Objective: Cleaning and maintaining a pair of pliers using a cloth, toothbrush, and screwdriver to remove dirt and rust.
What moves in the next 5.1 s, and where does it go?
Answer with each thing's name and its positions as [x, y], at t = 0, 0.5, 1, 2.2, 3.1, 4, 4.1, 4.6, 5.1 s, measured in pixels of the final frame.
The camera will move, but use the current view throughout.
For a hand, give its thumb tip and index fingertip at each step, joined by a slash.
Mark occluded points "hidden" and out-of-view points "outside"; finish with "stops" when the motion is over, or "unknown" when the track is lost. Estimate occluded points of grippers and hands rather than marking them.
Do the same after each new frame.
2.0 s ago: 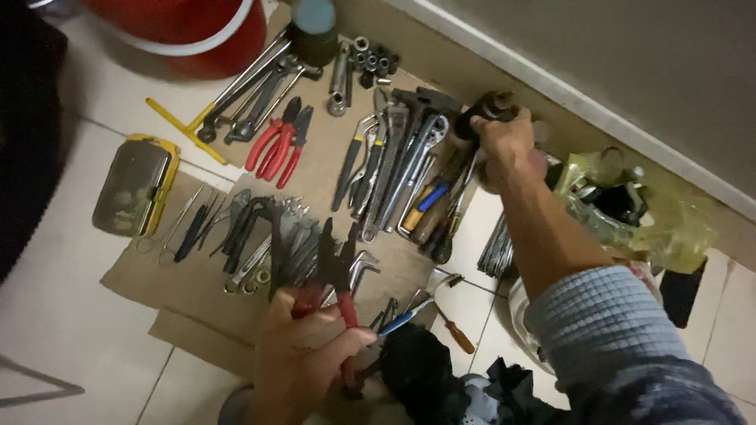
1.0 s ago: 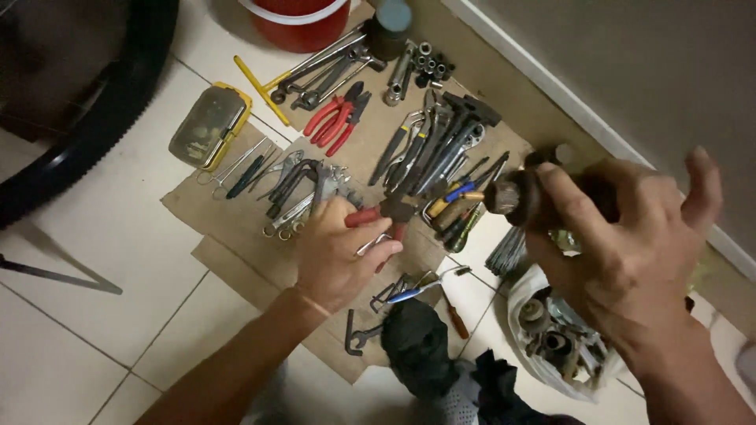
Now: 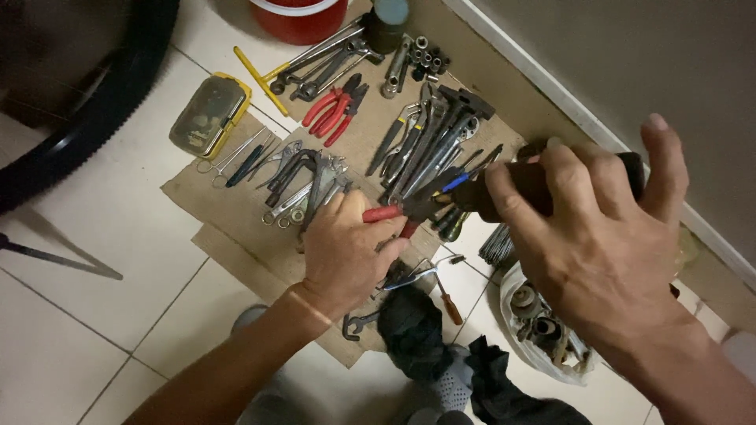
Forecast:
large red-handled pliers: [404, 215] [403, 215] [409, 217] [409, 219] [417, 230] stops
dark oil bottle with nozzle: [537, 189] [539, 192] [537, 192] [536, 193] [544, 238] [512, 235] [510, 233] [491, 233] [486, 232]
left hand: [404, 236]/[399, 230] [400, 235]/[397, 231] [407, 241]/[408, 230] [413, 245]/[406, 237] [428, 265]/[426, 242] [432, 261]/[428, 243] [433, 261]/[428, 242] [430, 257]/[425, 245] [430, 262]/[422, 247]
right hand: [531, 204]/[494, 169] [527, 185]/[504, 165] [523, 188]/[497, 167] [522, 190]/[497, 168] [517, 274]/[541, 206] [509, 259]/[512, 201] [503, 253]/[513, 196] [495, 258]/[488, 197] [487, 237]/[479, 196]

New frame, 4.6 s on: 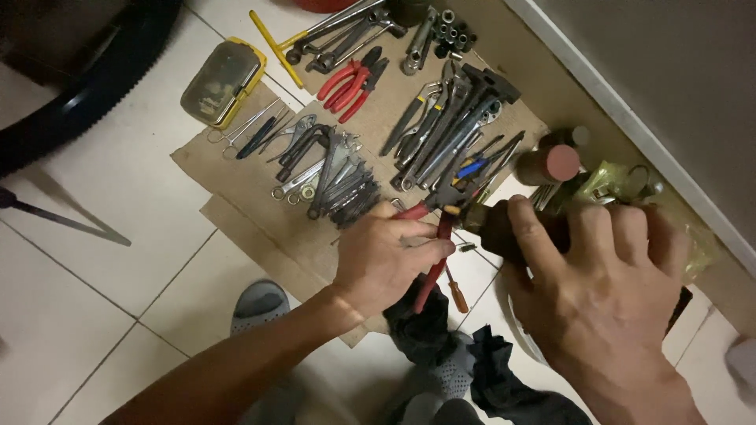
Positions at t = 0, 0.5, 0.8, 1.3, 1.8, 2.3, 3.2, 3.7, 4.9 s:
large red-handled pliers: [437, 214] [438, 215] [437, 216] [438, 223] [440, 225] [441, 228] [416, 215] [416, 213] [391, 214]
dark oil bottle with nozzle: [520, 230] [514, 228] [520, 224] [526, 215] [525, 216] [528, 221] [542, 228] [528, 226] [562, 200]
left hand: [448, 249]/[442, 235] [446, 254]/[438, 236] [445, 256]/[438, 238] [447, 262]/[439, 247] [451, 266]/[442, 252] [452, 271]/[444, 255] [421, 235]/[401, 226] [401, 226]/[389, 231] [392, 234]/[368, 226]
right hand: [518, 255]/[520, 190] [513, 233]/[510, 189] [506, 251]/[520, 183] [517, 238]/[524, 173] [517, 238]/[527, 178] [516, 246]/[531, 183] [540, 232]/[544, 186] [518, 237]/[530, 189] [542, 226]/[568, 179]

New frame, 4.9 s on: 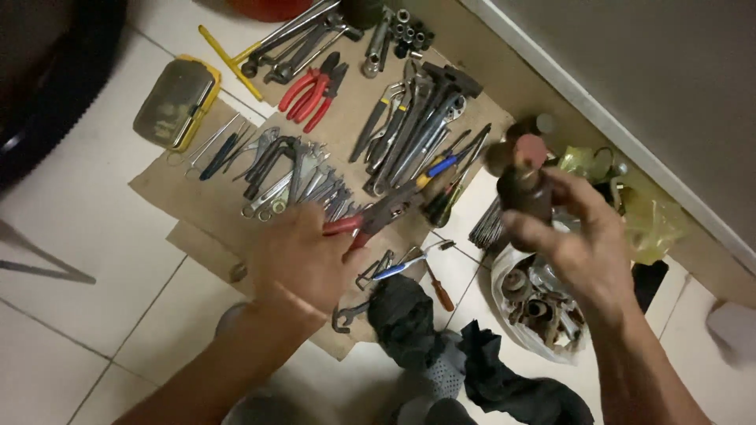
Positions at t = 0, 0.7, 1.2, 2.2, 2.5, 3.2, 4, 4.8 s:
large red-handled pliers: [359, 227] [318, 211] [311, 211] [231, 412] hidden hidden hidden hidden
dark oil bottle with nozzle: [526, 198] [518, 87] [499, 93] outside stops
black cloth rag: [404, 321] [404, 321] [404, 321] [391, 335] outside outside outside outside
left hand: [362, 247]/[336, 241] [326, 246]/[300, 225] [319, 243]/[313, 232] outside/[231, 407] unknown
right hand: [508, 226]/[533, 172] [512, 104]/[536, 85] [496, 116]/[522, 99] [427, 379]/[420, 353] outside unknown

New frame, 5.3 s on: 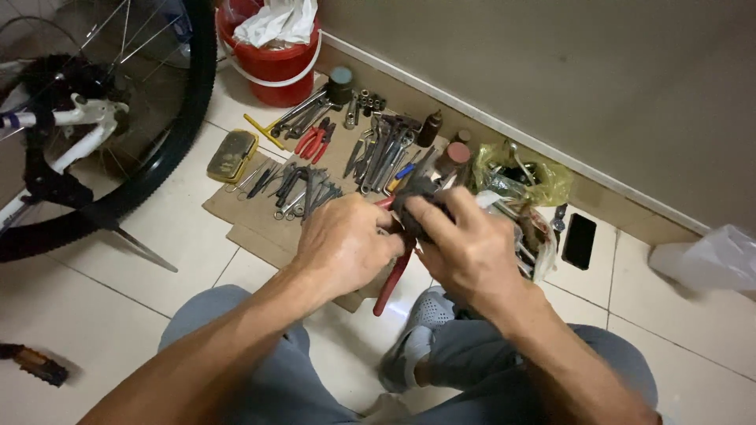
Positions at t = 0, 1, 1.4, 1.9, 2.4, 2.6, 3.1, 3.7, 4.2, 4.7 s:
large red-handled pliers: [403, 230] [408, 210] [417, 213] [415, 210] [421, 212] [423, 210] [418, 213] [415, 208] [415, 200] [412, 207]
black cloth rag: [418, 213] [444, 230] [436, 215] [451, 231] [448, 242] [464, 228] [453, 237] [458, 231] [465, 228] [456, 233]
left hand: [408, 244]/[396, 241] [405, 237]/[400, 231] [416, 241]/[404, 236] [421, 245]/[403, 237] [435, 239]/[411, 244] [440, 242]/[413, 249] [432, 245]/[413, 255] [419, 233]/[406, 249] [418, 231]/[403, 249] [416, 225]/[411, 243]
right hand: [420, 229]/[405, 205] [450, 207]/[442, 193] [438, 200]/[425, 191] [458, 197]/[450, 179] [455, 225]/[439, 196] [470, 181]/[476, 155] [447, 216]/[439, 204] [460, 195]/[459, 173] [457, 206]/[462, 186] [458, 203]/[465, 177]

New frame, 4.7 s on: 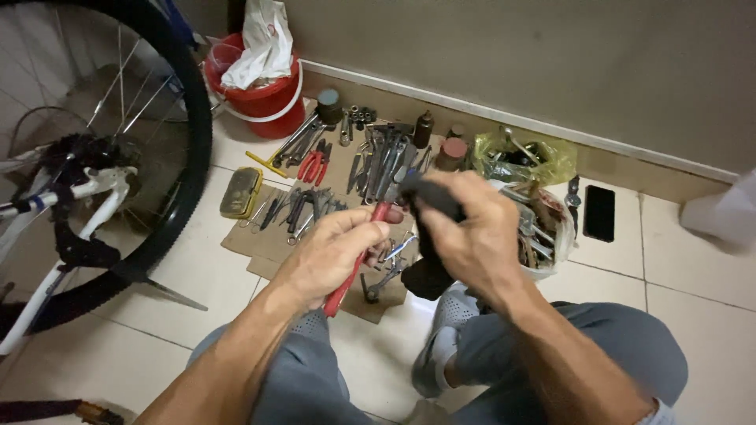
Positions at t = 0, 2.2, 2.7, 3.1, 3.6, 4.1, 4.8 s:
large red-handled pliers: [378, 216] [257, 293] [277, 223] [285, 220] [289, 222] stops
dark oil bottle with nozzle: [422, 130] [426, 145] [382, 165] [364, 165] [354, 163] stops
black cloth rag: [430, 233] [388, 289] stops
left hand: [384, 232]/[385, 250] [247, 324]/[266, 315] [281, 238]/[278, 263] [288, 231]/[289, 257] [291, 233]/[300, 255] [295, 235]/[302, 256] [297, 231]/[301, 258]
right hand: [422, 204]/[421, 179] [408, 168]/[432, 118] [387, 165]/[361, 140] [372, 157]/[340, 146] [367, 166]/[330, 154] [362, 161]/[325, 154] [362, 158]/[324, 151]

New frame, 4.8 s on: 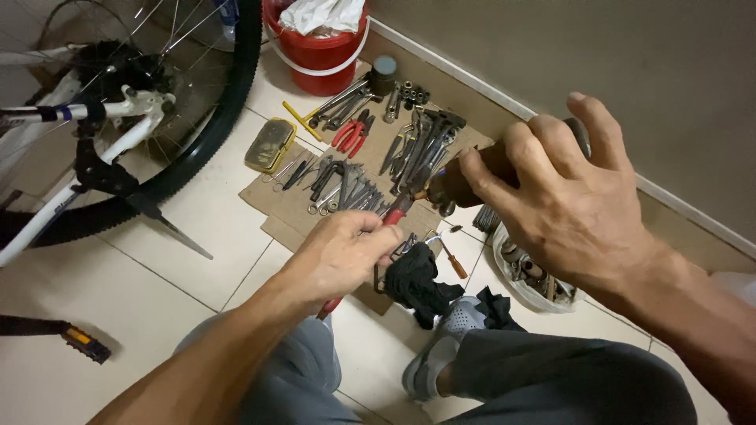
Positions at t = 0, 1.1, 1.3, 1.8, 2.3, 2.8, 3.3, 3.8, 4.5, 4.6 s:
large red-handled pliers: [392, 217] [401, 217] [408, 219] [421, 209] [430, 175] [414, 175] [425, 193] [426, 194] stops
dark oil bottle with nozzle: [494, 169] [511, 178] [522, 184] [528, 182] [515, 178] [484, 187] [485, 182] [483, 179] [478, 183] [478, 183]
left hand: [395, 231]/[390, 261] [402, 231]/[400, 255] [408, 232]/[405, 257] [422, 222]/[413, 244] [432, 185]/[422, 203] [419, 182]/[413, 200] [417, 185]/[434, 193] [418, 188]/[424, 195] [419, 194]/[421, 202] [418, 194]/[418, 203]
right hand: [504, 166]/[465, 148] [515, 166]/[492, 146] [522, 176]/[503, 151] [515, 192]/[515, 150] [495, 201]/[516, 162] [465, 189]/[486, 177] [479, 198]/[483, 166] [480, 187]/[478, 164] [476, 188]/[472, 166] [475, 189]/[472, 165]

